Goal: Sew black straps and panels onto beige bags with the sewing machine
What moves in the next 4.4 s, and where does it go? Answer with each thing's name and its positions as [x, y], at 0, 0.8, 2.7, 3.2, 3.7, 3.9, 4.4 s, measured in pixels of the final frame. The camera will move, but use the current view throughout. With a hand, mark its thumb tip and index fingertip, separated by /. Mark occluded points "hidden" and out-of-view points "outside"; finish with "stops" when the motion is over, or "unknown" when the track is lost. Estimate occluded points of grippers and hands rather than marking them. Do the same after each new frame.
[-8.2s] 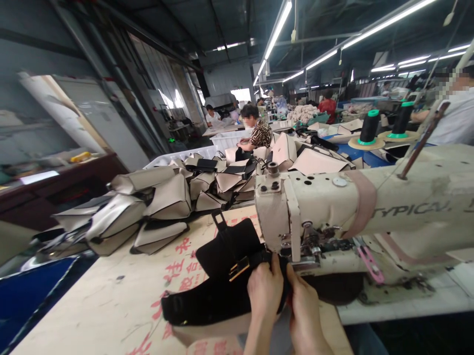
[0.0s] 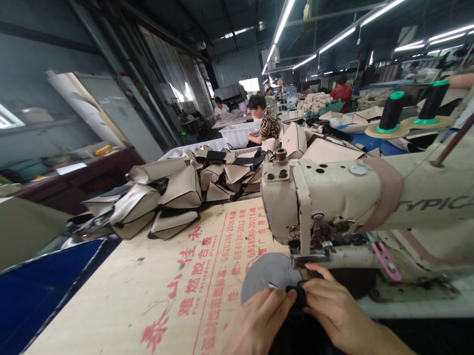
beige bag with black lining and flap: [296, 325] [297, 321] [223, 304] [227, 306] [224, 295] [224, 302] [224, 300]
left hand: [283, 321]/[299, 300] [283, 297]/[288, 300] [290, 288]/[287, 290] [301, 255]/[279, 266] [287, 250]/[281, 265] stops
right hand: [309, 305]/[305, 313] [301, 295]/[294, 298] unknown

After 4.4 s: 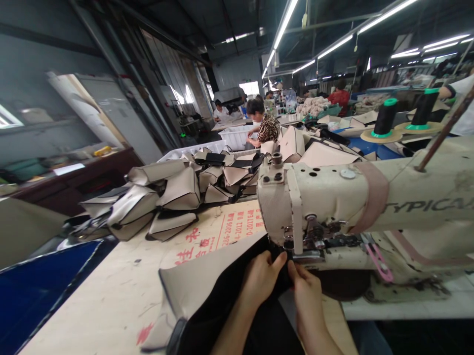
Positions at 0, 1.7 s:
right hand: [289, 262]/[283, 263] [372, 289]/[364, 288]

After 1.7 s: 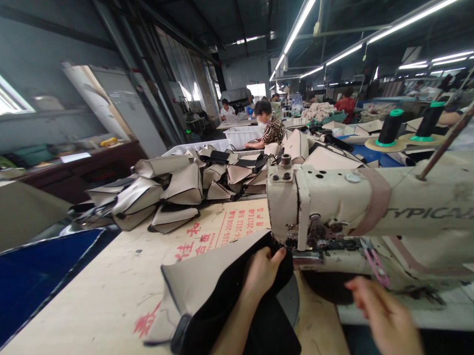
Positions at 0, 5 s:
beige bag with black lining and flap: [222, 299] [182, 325]
left hand: [282, 250]/[273, 266] [227, 312]/[240, 300]
right hand: [368, 290]/[361, 290] [267, 293]/[260, 285]

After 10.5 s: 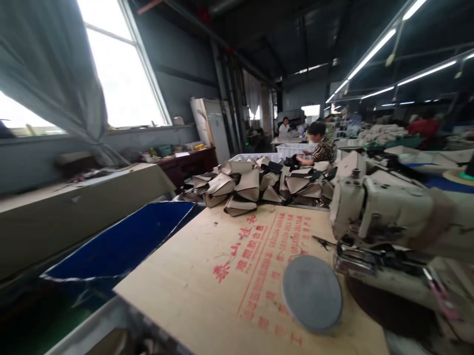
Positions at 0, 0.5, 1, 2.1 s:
beige bag with black lining and trim: hidden hidden [322, 284] [334, 274]

